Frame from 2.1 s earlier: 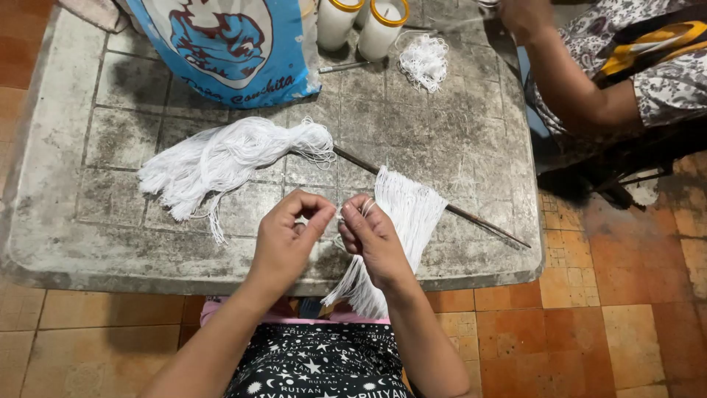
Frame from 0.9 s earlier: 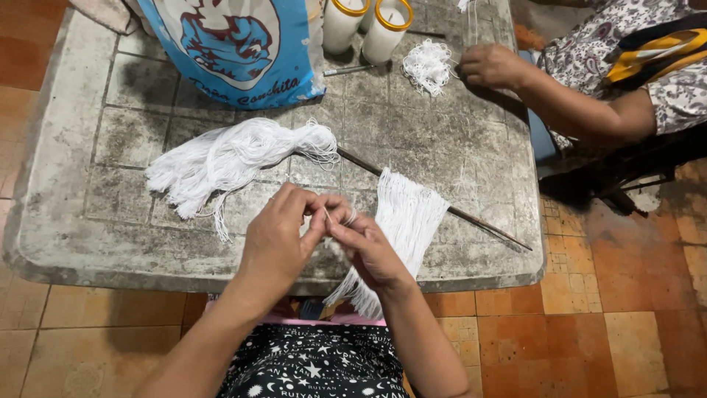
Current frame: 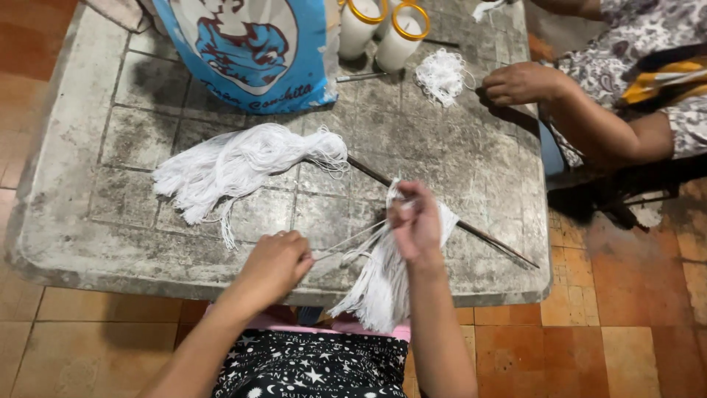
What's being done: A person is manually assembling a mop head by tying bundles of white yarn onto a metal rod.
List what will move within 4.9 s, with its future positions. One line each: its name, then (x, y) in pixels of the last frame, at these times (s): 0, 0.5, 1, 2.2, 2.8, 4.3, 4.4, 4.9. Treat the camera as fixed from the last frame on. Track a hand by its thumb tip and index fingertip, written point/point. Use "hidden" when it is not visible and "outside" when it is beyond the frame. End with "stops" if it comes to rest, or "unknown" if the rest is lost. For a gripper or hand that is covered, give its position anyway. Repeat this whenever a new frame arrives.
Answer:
white yarn strand: (351, 239) (343, 241) (333, 226) hidden hidden hidden hidden hidden
white yarn strand: hidden hidden hidden (368, 236) (349, 208) (333, 233) (334, 237) (324, 240)
left hand: (309, 267)/(300, 267) (319, 207)/(317, 204) (303, 156)/(314, 149) (324, 243)/(333, 253) (282, 212)/(282, 209) (266, 242)/(258, 242) (272, 253)/(262, 244) (321, 249)/(329, 198)
right hand: (418, 186)/(407, 186) (324, 173)/(332, 161) (325, 199)/(338, 194) (421, 211)/(426, 202) (420, 201)/(424, 198) (395, 224)/(406, 221) (391, 223)/(401, 218) (324, 256)/(327, 249)

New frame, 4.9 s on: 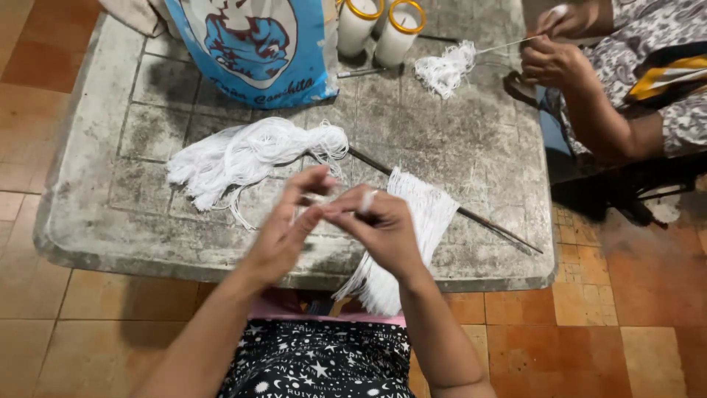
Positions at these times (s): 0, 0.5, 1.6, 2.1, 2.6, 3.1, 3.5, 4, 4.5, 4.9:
white yarn strand: (323, 203) (348, 193) (367, 229) (358, 214) (345, 221) (332, 232) (375, 216) (368, 210) (357, 214) (347, 210)
left hand: (319, 207)/(327, 169) (293, 193)/(295, 192) (318, 205)/(321, 205) (339, 200)/(340, 203) (348, 232)/(353, 232) (358, 220)/(360, 211) (380, 227)/(371, 215) (368, 215)/(368, 208) (341, 203)/(346, 210) (330, 196)/(336, 202)
right hand: (323, 219)/(326, 212) (406, 202)/(407, 190) (439, 162)/(434, 174) (402, 182)/(365, 187) (331, 219)/(333, 209) (358, 223)/(363, 211) (369, 209)/(375, 207) (367, 212)/(370, 213) (370, 208)/(366, 217) (361, 220)/(359, 219)

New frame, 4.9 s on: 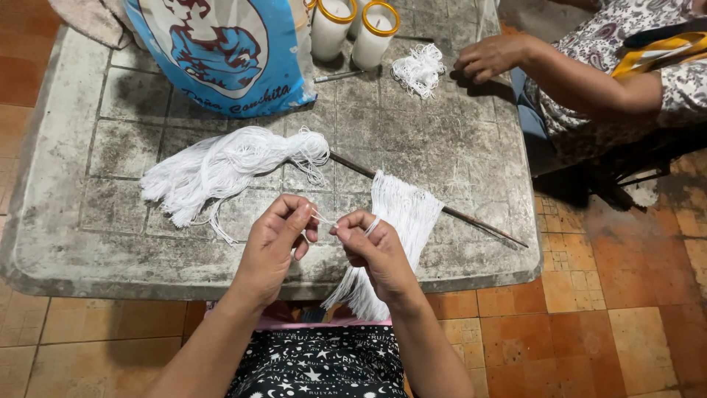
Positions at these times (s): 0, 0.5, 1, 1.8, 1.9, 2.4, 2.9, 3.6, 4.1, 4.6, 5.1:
white yarn strand: (325, 221) (333, 221) (336, 236) (336, 231) (340, 230) (316, 207) (315, 211) (312, 211) hidden hidden hidden
white yarn strand: hidden hidden hidden hidden hidden hidden hidden hidden (346, 215) (385, 227) (328, 222)
left hand: (306, 208)/(313, 213) (329, 222)/(327, 224) (320, 205)/(333, 198) (342, 238)/(334, 238) (334, 253)/(333, 263) (295, 190)/(290, 190) (289, 147)/(293, 145) (288, 159)/(296, 152) (293, 161)/(300, 154) (348, 237)/(375, 223) (252, 226)/(259, 214)
right hand: (339, 230)/(338, 229) (330, 228)/(324, 211) (362, 202)/(326, 202) (354, 197)/(320, 195) (352, 198)/(326, 197) (328, 166)/(331, 161) (311, 160)/(315, 155) (318, 172)/(321, 171) (415, 278)/(419, 287) (405, 229)/(403, 220) (406, 207)/(404, 202)

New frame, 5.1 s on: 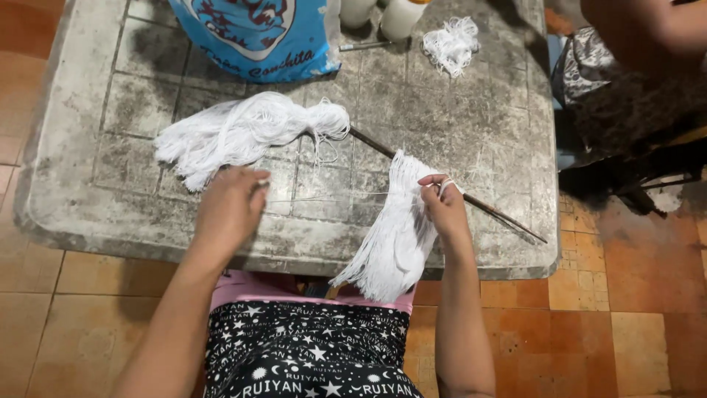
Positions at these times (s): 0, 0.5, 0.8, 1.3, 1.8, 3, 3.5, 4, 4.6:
white yarn strand: (342, 198) (356, 185) (360, 197) (335, 209) (314, 203) (346, 199) (345, 172) (340, 192) (329, 201)
left hand: (264, 196)/(272, 183) (296, 154)/(308, 149) (312, 199)/(304, 198) (273, 191)/(267, 194) (311, 205)/(301, 202) (341, 213)/(350, 206) (269, 171)/(269, 173) (338, 192)/(340, 186) (353, 208)/(344, 205)
right hand: (424, 190)/(423, 184) (430, 200)/(428, 193) (429, 201)/(427, 192) (406, 199)/(409, 195) (309, 232)/(313, 205) (348, 184)/(355, 192) (422, 171)/(421, 178) (331, 205)/(335, 194) (340, 222)/(341, 208)

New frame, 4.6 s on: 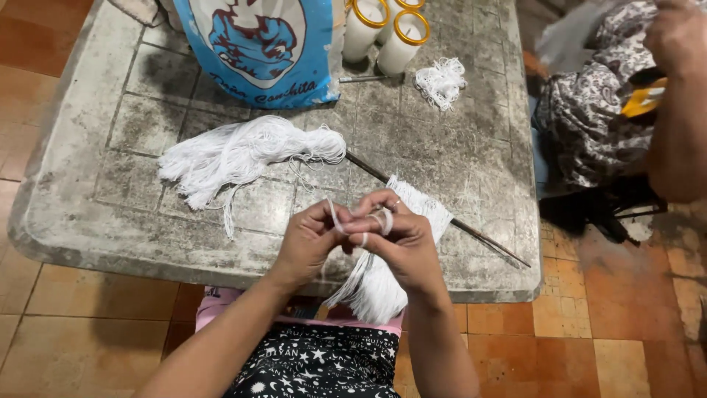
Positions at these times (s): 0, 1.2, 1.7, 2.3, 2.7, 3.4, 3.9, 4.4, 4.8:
white yarn strand: (337, 219) (381, 226) (373, 225) (362, 220) (353, 220) (363, 223) (355, 222) (365, 213) (350, 228)
left hand: (358, 226)/(349, 223) (348, 257)/(344, 260) (366, 226)/(361, 223) (356, 216)/(353, 217) (337, 203)/(332, 196) (349, 219)/(344, 204) (339, 214)/(336, 200) (360, 217)/(363, 200) (339, 214)/(355, 198)
right hand: (348, 238)/(349, 225) (377, 219)/(383, 215) (370, 230)/(375, 230) (371, 220)/(364, 228) (371, 231)/(364, 229) (371, 226)/(365, 219) (369, 225)/(366, 221) (358, 224)/(362, 222) (380, 205)/(347, 195)

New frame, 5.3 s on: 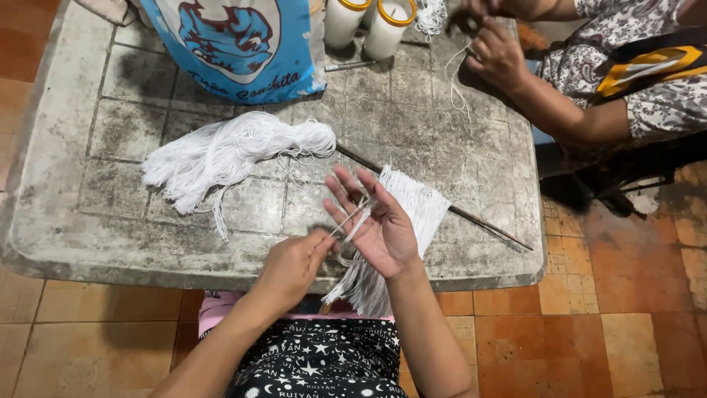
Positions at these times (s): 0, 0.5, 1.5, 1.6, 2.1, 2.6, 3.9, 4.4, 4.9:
white yarn strand: hidden hidden (330, 263) (345, 231) (326, 212) (335, 216) (320, 212) (325, 209) (329, 204)
left hand: (332, 247)/(332, 256) (304, 188)/(295, 185) (320, 177)/(336, 173) (344, 209)/(375, 200) (245, 203)/(243, 194) (332, 213)/(324, 206) (251, 195)/(254, 188) (248, 198)/(242, 198) (328, 206)/(333, 194)
right hand: (379, 187)/(360, 171) (381, 189)/(357, 171) (365, 274)/(371, 276) (360, 222)/(366, 221) (399, 212)/(415, 195) (340, 220)/(347, 214) (374, 228)/(375, 235) (390, 202)/(409, 192) (322, 213)/(328, 202)

